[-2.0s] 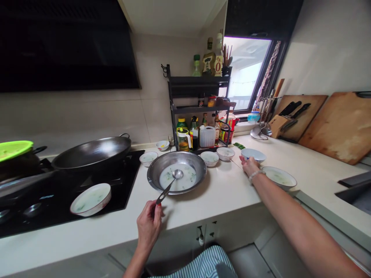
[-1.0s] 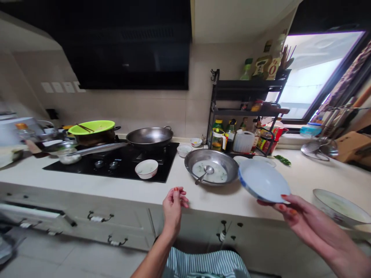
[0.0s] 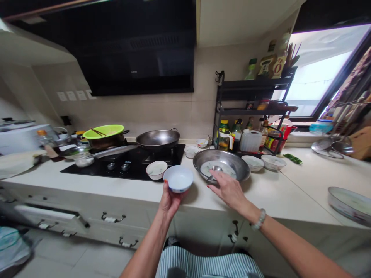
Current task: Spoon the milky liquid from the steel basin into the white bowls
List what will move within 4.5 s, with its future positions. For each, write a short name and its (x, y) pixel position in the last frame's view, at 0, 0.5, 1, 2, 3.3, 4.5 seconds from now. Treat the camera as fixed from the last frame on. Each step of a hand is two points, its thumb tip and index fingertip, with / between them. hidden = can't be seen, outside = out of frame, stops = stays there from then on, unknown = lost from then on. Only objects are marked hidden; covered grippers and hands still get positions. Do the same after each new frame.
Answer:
pale blue-white bowl: (178, 179) (181, 175) stops
long-handled steel spoon: (212, 175) (228, 167) (224, 165) (230, 166) (206, 167) (221, 165)
left hand: (167, 178)/(171, 174) (169, 172)/(176, 169) (171, 173)/(178, 169) stops
right hand: (211, 185)/(208, 174) (235, 163)/(234, 164) (231, 164)/(229, 163) (243, 161)/(245, 161) (220, 166)/(216, 164) (236, 163)/(234, 164)

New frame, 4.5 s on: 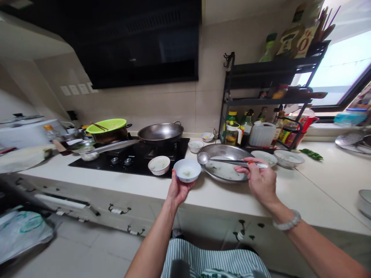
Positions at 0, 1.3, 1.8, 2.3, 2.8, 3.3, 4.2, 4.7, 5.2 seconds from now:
long-handled steel spoon: (228, 161) (240, 163) (241, 162) (240, 161) (219, 157) (210, 171) (234, 160) (234, 166) (236, 166)
right hand: (247, 160)/(244, 161) (257, 157)/(258, 158) (258, 156)/(259, 158) (258, 153)/(259, 156) (238, 150)/(238, 152) (229, 188)/(219, 183) (248, 158)/(247, 157) (248, 161)/(247, 162) (252, 160)/(254, 161)

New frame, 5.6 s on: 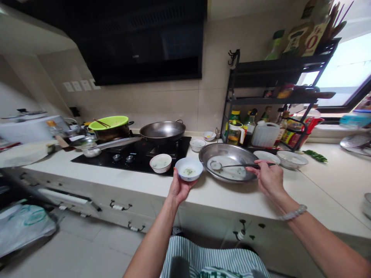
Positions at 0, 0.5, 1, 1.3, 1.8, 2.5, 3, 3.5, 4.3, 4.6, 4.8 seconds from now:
long-handled steel spoon: (238, 165) (240, 166) (242, 162) (234, 153) (215, 163) (208, 170) (235, 157) (233, 160) (242, 162) stops
right hand: (256, 162)/(257, 161) (258, 161)/(260, 160) (260, 155)/(263, 156) (252, 145)/(255, 147) (230, 165)/(227, 162) (228, 197)/(218, 191) (250, 154)/(249, 154) (246, 155)/(246, 155) (259, 156)/(260, 158) stops

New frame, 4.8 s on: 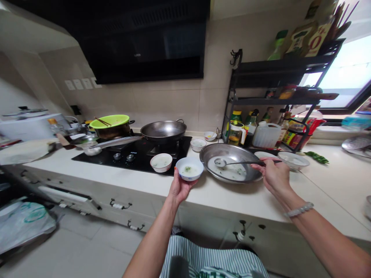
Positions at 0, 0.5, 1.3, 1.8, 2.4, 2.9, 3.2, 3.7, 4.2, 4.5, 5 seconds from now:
long-handled steel spoon: (244, 162) (244, 158) (217, 164) (211, 171) (244, 159) (235, 163) (237, 162) (239, 162) (241, 162) stops
right hand: (261, 156)/(262, 158) (261, 153)/(263, 154) (235, 182)/(228, 177) (231, 197)/(221, 192) (255, 155)/(254, 155) (249, 157)/(250, 158) (253, 156)/(256, 158) (256, 155)/(258, 158) (257, 155)/(260, 158) (258, 156)/(260, 158) (257, 153)/(261, 155)

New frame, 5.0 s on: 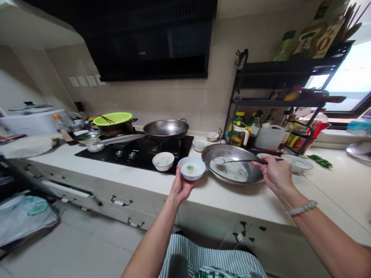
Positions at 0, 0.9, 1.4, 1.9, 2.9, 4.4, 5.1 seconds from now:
long-handled steel spoon: (244, 161) (222, 161) (215, 169) (234, 160) (241, 165) (245, 161) (223, 161)
right hand: (261, 154)/(265, 157) (237, 177)/(234, 172) (235, 192)/(226, 185) (255, 159)/(253, 160) (258, 158)/(260, 161) (262, 154)/(264, 157) (241, 156)/(240, 157)

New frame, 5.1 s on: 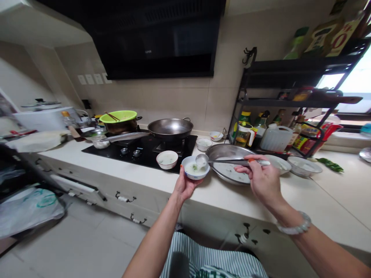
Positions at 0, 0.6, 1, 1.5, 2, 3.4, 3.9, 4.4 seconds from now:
long-handled steel spoon: (228, 161) (221, 170) (232, 164) (244, 161) (245, 165) (250, 167) (251, 166) hidden
right hand: (247, 156)/(246, 158) (241, 189)/(234, 182) (255, 164)/(259, 166) (255, 160)/(253, 158) (262, 159)/(266, 162) (269, 163)/(273, 164) (271, 163)/(274, 162) unknown

